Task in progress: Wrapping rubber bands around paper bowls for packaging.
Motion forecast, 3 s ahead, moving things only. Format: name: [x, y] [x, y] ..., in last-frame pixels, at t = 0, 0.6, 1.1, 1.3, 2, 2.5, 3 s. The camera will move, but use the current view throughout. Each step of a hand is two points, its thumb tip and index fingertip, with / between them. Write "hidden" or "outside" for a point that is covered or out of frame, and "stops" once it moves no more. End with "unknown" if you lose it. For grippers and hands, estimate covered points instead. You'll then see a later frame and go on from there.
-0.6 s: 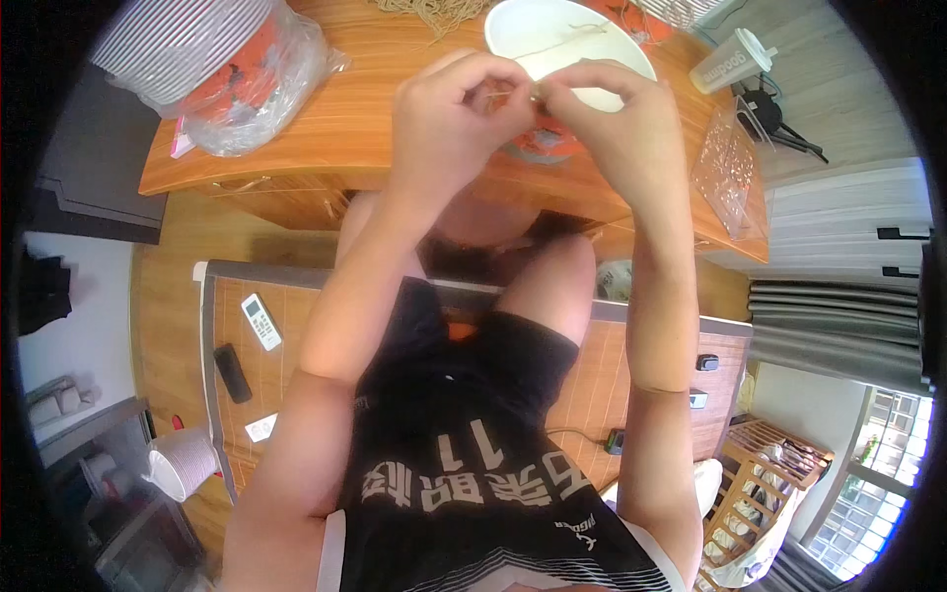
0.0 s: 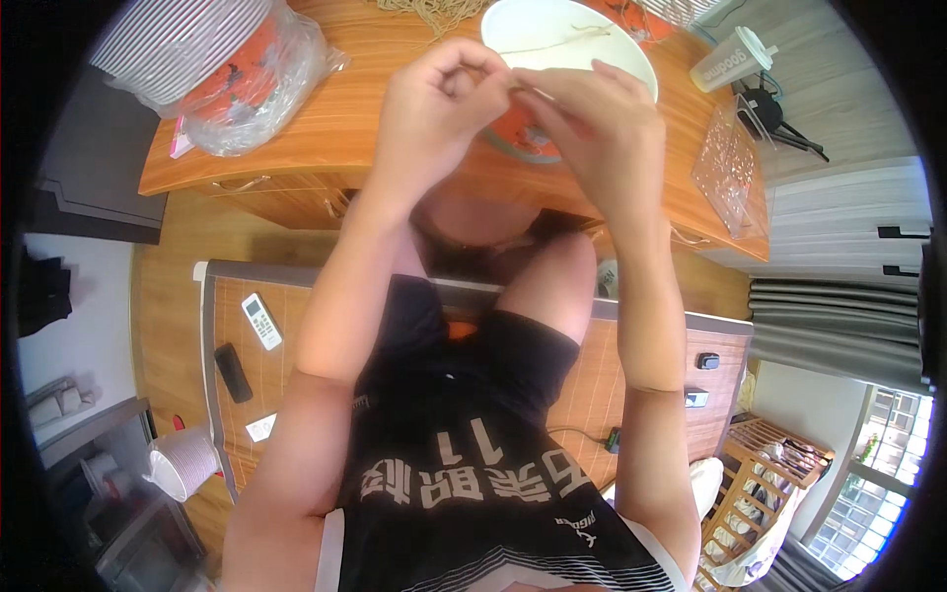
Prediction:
white and orange paper bowl: [565, 68] [579, 76] [642, 56] hidden hidden outside outside
left hand: [504, 86]/[502, 81] [490, 85]/[490, 81] [499, 76]/[499, 55] outside outside [368, 293]/[375, 278] [257, 368]/[239, 369]
right hand: [529, 99]/[530, 82] [542, 111]/[538, 98] [611, 151]/[616, 134] [719, 109]/[726, 93] outside [701, 87]/[701, 54] [617, 131]/[620, 112]

